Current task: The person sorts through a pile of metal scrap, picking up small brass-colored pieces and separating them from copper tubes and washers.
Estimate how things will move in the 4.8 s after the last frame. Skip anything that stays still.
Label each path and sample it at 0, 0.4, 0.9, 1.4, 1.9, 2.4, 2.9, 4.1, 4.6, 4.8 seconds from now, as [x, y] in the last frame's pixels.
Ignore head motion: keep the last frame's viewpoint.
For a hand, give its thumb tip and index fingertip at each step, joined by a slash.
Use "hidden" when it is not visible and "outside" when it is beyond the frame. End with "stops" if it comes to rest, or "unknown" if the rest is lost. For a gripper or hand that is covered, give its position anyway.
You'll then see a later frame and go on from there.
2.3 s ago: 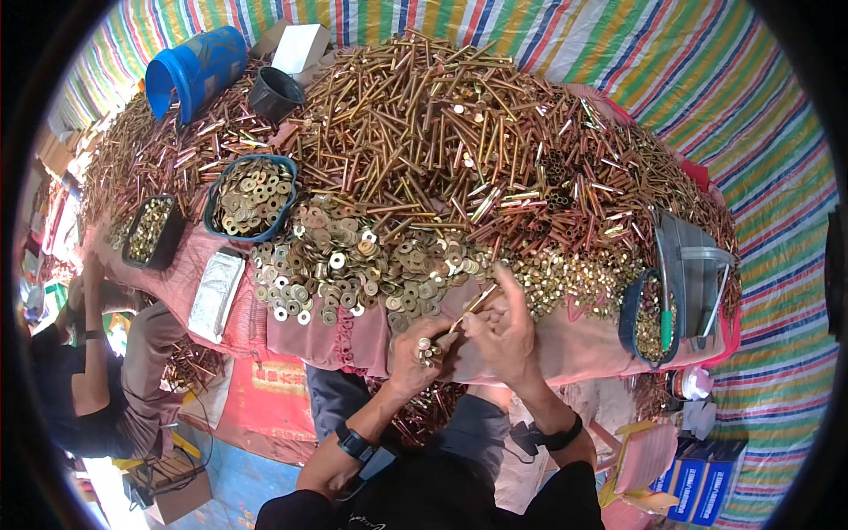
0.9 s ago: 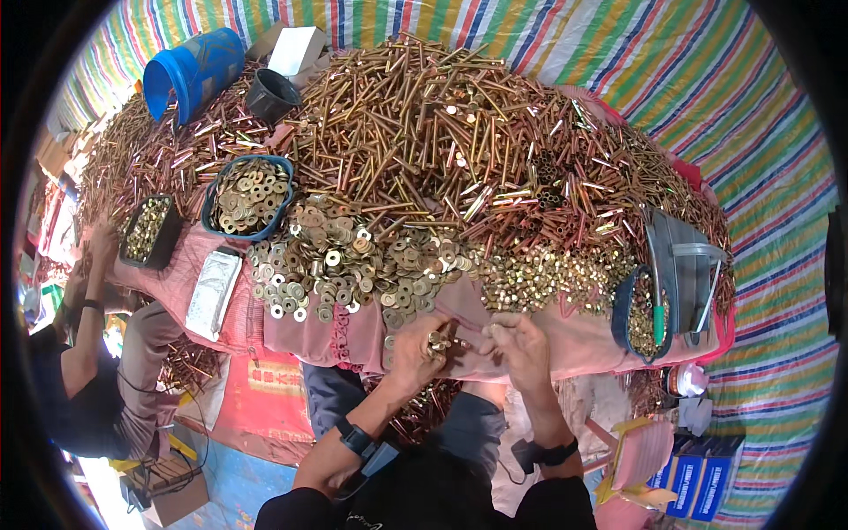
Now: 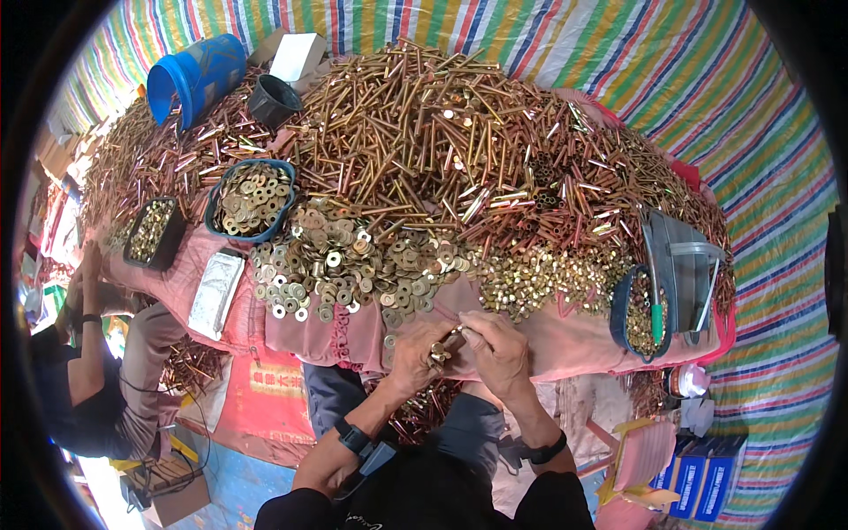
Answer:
bunch of brass-colored bolts: [440, 350] [429, 347] [424, 343] [426, 345] [424, 342] [432, 349] [396, 330] [313, 327] [398, 335] [414, 334]
bolt with copper-colored sleeve: [454, 335] [461, 328] [467, 334] [464, 338] [466, 376] hidden hidden hidden hidden hidden
brass-colored bolt: hidden hidden hidden hidden hidden hidden [440, 322] hidden [422, 317] [440, 318]
left hand: [456, 353]/[454, 327] [448, 346]/[448, 330] [448, 345]/[446, 330] [443, 346]/[446, 332] [447, 345]/[449, 325] [451, 340]/[447, 316] [422, 313]/[427, 311] [320, 304]/[319, 304] [428, 324]/[428, 318] [442, 329]/[442, 320]
right hand: [465, 332]/[466, 316] [452, 335]/[463, 320] [445, 337]/[458, 324] [450, 339]/[465, 327] [471, 336]/[475, 328] [462, 318]/[465, 311] [455, 323]/[453, 320] [385, 364]/[391, 357] [440, 287]/[452, 285] [448, 287]/[455, 283]

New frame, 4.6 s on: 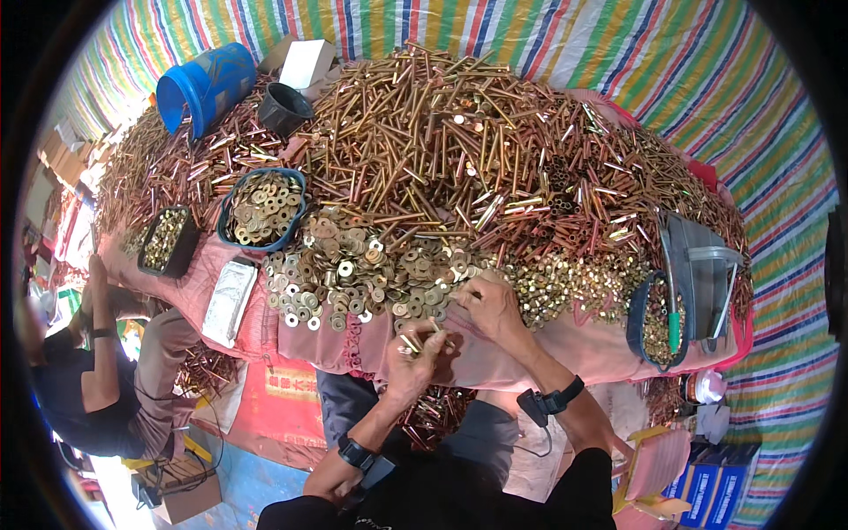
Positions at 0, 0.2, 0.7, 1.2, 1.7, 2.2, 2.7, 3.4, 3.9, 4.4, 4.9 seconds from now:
bunch of brass-colored bolts: [411, 344] [427, 343] [431, 346] stops
brass-colored bolt: [435, 326] [453, 328] [459, 332] [460, 336] [460, 339] [461, 337] [458, 345] [453, 336] [460, 336] stops
flat brass-colored washer: hidden hidden [474, 316] [463, 331] [464, 336] [463, 336] hidden hidden hidden hidden hidden
copper-colored sleeve tube: hidden hidden hidden hidden hidden [485, 306] [471, 318] [455, 333] [463, 335] stops
left hand: [440, 334]/[441, 327] [455, 338]/[455, 329] [459, 341]/[460, 335] [460, 342]/[461, 338] [462, 344]/[461, 336] [459, 341]/[456, 325] [462, 348]/[462, 336] [459, 345]/[454, 335] [462, 344]/[457, 335] stops
right hand: [454, 295]/[466, 293] [462, 295]/[469, 291] [471, 301]/[475, 306] [459, 312]/[466, 314] [501, 251]/[508, 231] [501, 292]/[503, 287] [458, 334]/[459, 315] [489, 271]/[497, 267] [465, 334]/[458, 320] [463, 343]/[462, 334] [471, 343]/[470, 341]

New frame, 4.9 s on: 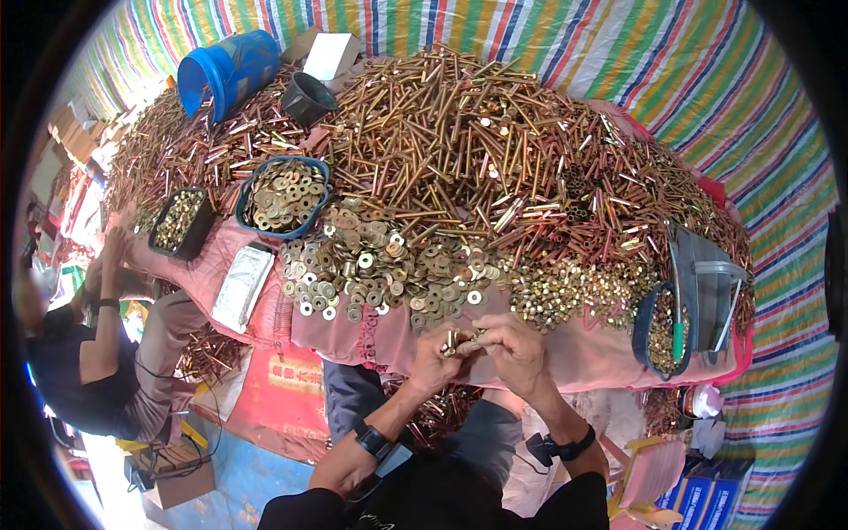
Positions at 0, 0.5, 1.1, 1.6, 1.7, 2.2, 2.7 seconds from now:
copper-colored sleeve tube: [478, 334] [480, 336] [494, 341] [489, 343] [486, 341] hidden hidden
left hand: [476, 343]/[472, 339] [474, 345]/[470, 342] [474, 344]/[471, 339] [473, 347]/[472, 340] [473, 347]/[471, 341] [459, 326]/[454, 308] [461, 337]/[467, 317]
right hand: [485, 340]/[485, 339] [484, 344]/[484, 339] [473, 347]/[482, 331] [466, 352]/[482, 336] [470, 346]/[483, 333] [491, 326]/[495, 328] [474, 304]/[478, 295]

